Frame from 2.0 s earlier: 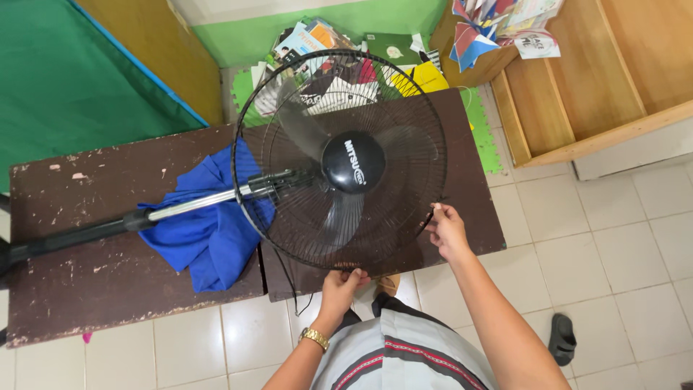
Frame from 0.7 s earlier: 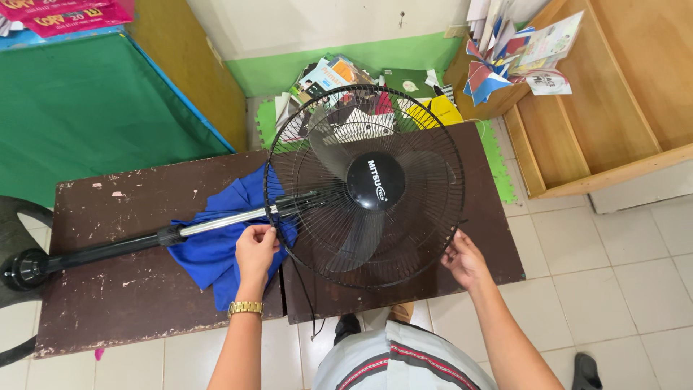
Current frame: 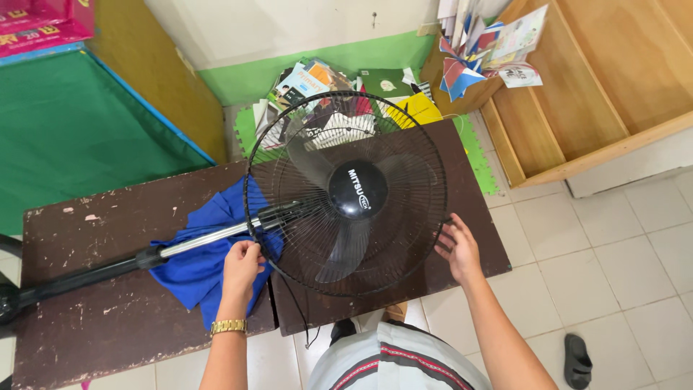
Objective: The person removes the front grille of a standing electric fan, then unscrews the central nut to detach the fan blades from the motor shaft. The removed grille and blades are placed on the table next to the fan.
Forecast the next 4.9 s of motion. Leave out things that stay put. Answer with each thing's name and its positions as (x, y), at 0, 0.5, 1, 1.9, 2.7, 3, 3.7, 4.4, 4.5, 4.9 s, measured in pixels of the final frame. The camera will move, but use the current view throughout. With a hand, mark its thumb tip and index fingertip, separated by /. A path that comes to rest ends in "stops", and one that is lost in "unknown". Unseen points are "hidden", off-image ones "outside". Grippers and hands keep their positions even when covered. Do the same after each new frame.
black wire front fan grille with logo: (354, 191) (358, 201) (362, 210) (369, 258) (367, 260) (367, 264) (368, 253) (465, 99) (483, 86) (601, 107)
black standing fan with rear grille: (295, 211) (295, 217) (298, 220) (293, 244) (290, 243) (290, 244) (300, 236) stops
left hand: (258, 245)/(259, 246) (256, 250)/(256, 245) (257, 248)/(257, 243) (295, 188)/(292, 174) (290, 178)/(290, 178) (284, 182)/(290, 181) (268, 149)/(274, 153) (269, 66)/(288, 76) (270, 42)/(289, 52) (399, 64)/(407, 94)
right hand: (452, 228)/(452, 217) (451, 222)/(449, 225) (453, 229)/(448, 223) (442, 181)/(444, 172) (443, 177)/(438, 174) (431, 171)/(426, 172) (452, 141)/(443, 144) (606, 138)/(579, 129) (629, 116)/(588, 107) outside/(679, 122)

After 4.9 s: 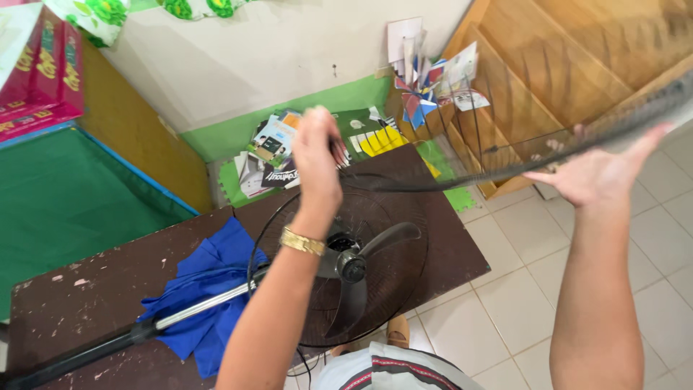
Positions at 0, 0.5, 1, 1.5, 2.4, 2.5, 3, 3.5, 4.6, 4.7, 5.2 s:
black wire front fan grille with logo: (498, 125) (419, 218) (265, 201) (139, 279) (135, 271) (135, 270) (167, 242) (172, 230) (163, 232) stops
translucent gray three-blade fan propeller: (350, 264) (350, 264) (350, 264) (350, 264) (350, 264) (350, 264) (350, 264) (350, 264) (350, 264) (350, 264) (334, 275)
round black blade nut: (354, 270) (354, 270) (354, 270) (354, 270) (354, 270) (354, 270) (354, 270) (354, 270) (342, 283) stops
left hand: (316, 113)/(329, 136) (307, 216)/(310, 195) (148, 300)/(146, 276) (135, 336)/(112, 353) (147, 326)/(132, 340) (148, 324)/(135, 335) (206, 274)/(207, 272) (218, 277)/(187, 305) (185, 260)/(181, 254) (262, 280)/(260, 275) (310, 291)/(312, 264)
right hand: (663, 135)/(577, 125) (567, 226)/(534, 177) (433, 172)/(402, 166) (371, 224)/(363, 217) (379, 251)/(375, 243) (380, 253)/(376, 244) (374, 253)/(370, 244) (383, 252)/(379, 242) (346, 300)/(356, 283) (350, 292)/(356, 280) (357, 293)/(359, 287)

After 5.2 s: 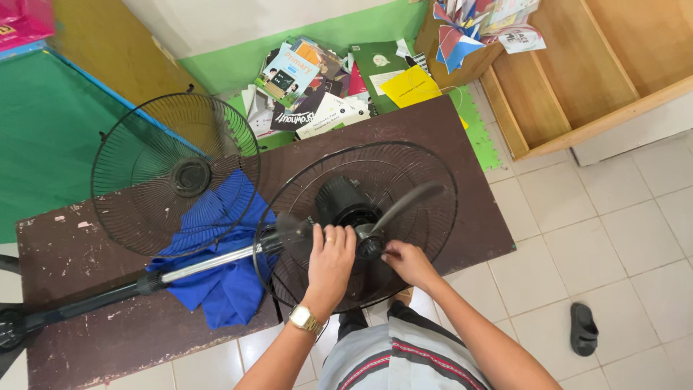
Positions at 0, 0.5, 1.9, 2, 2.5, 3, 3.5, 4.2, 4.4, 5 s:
translucent gray three-blade fan propeller: (365, 238) (368, 240) (362, 238) (363, 237) (363, 231) (365, 222) (368, 210) (372, 209) stops
round black blade nut: (369, 249) (369, 249) (368, 246) (368, 246) (367, 237) (368, 228) (367, 215) (371, 212) (370, 210) (374, 207)
black standing fan with rear grille: (287, 237) (287, 237) (287, 237) (287, 237) (289, 238) (291, 234) (299, 225) stops
left hand: (341, 254)/(345, 227) (350, 270)/(346, 237) (373, 255)/(378, 251) (375, 256)/(381, 252) (381, 243)/(379, 241) (381, 236)/(373, 227) (368, 237)/(366, 207) (372, 232)/(370, 200) (373, 231)/(371, 200) (382, 225)/(372, 195)
right hand: (386, 258)/(388, 252) (381, 266)/(395, 253) (390, 256)/(389, 253) (390, 254)/(391, 255) (392, 240)/(396, 243) (389, 235)/(396, 241) (391, 220)/(402, 227) (393, 214)/(405, 220) stops

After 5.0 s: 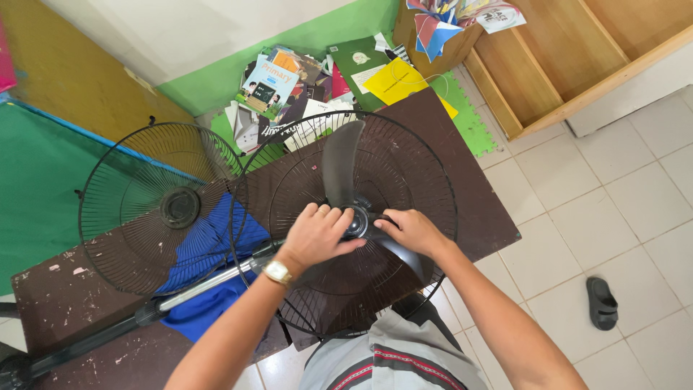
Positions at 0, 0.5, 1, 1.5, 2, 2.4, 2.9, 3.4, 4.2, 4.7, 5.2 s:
round black blade nut: (354, 223) (353, 222) (352, 234) (356, 228) (352, 227) (349, 227) (351, 228) (354, 230) (352, 230) (353, 233) (274, 213)
left hand: (362, 243)/(348, 212) (364, 225)/(355, 219) (356, 257)/(363, 246) (370, 245)/(356, 227) (361, 254)/(368, 245) (359, 253)/(363, 242) (368, 253)/(365, 229) (366, 252)/(357, 228) (367, 252)/(363, 229) (361, 254)/(373, 246) (280, 218)/(273, 202)
right hand: (376, 224)/(388, 228) (374, 225)/(385, 228) (372, 223)/(387, 211) (376, 224)/(388, 217) (376, 227)/(389, 221) (377, 226)/(386, 221) (378, 230)/(390, 225) (380, 229)/(393, 226) (382, 229)/(394, 227) (384, 230)/(388, 223) (367, 232)/(373, 208)

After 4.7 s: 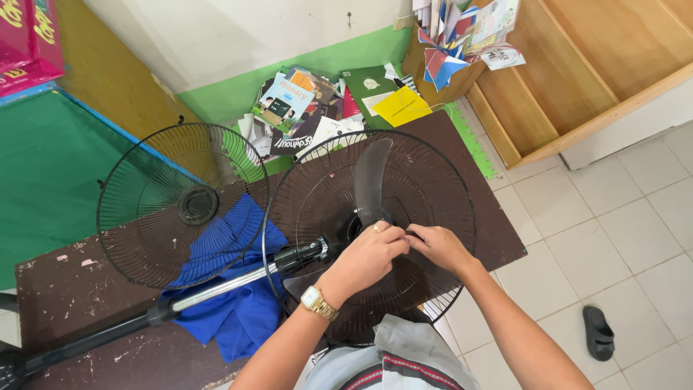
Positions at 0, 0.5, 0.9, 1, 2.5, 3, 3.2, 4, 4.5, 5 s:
translucent gray three-blade fan propeller: (378, 232) (377, 235) (382, 239) (383, 238) (383, 243) (385, 245) (386, 243) (385, 251) (382, 250) (389, 256)
round black blade nut: (383, 238) (305, 217) (313, 226) (313, 226) (320, 231) (238, 310) (292, 318) hidden hidden hidden
left hand: (390, 259)/(404, 251) (310, 222)/(305, 206) (321, 228)/(316, 215) (321, 227)/(315, 216) (329, 233)/(322, 218) (249, 306)/(235, 303) (303, 319)/(293, 306) (392, 259)/(359, 231) (382, 251)/(374, 234) (387, 257)/(382, 244)
right hand: (405, 239)/(408, 234) (391, 239)/(394, 218) (385, 244)/(387, 224) (388, 243)/(390, 223) (388, 253)/(389, 240) (392, 253)/(395, 245) (393, 251)/(395, 242) (391, 277)/(397, 234) (398, 236)/(373, 215) (394, 238)/(372, 215)

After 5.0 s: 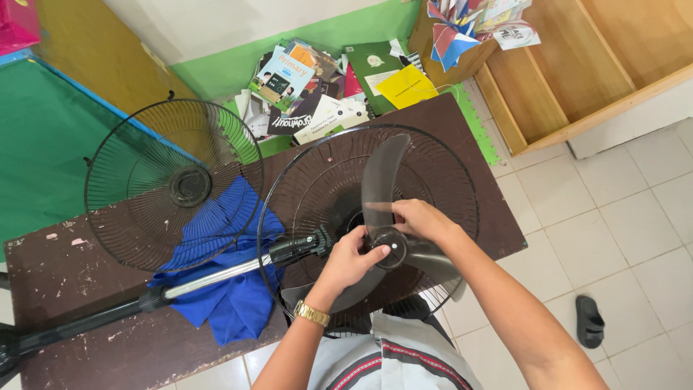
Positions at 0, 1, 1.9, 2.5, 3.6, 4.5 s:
translucent gray three-blade fan propeller: (388, 248) (176, 213) (210, 230) (201, 231) stops
left hand: (386, 249)/(381, 236) (166, 220)/(164, 210) (219, 230)/(210, 229) (366, 253)/(367, 224) (357, 249)/(371, 226) (349, 220)/(356, 198)
right hand: (393, 229)/(372, 204) (385, 252)/(382, 235) (384, 248)/(382, 234) (372, 251)/(377, 219) (382, 252)/(383, 231) (390, 242)/(373, 216)

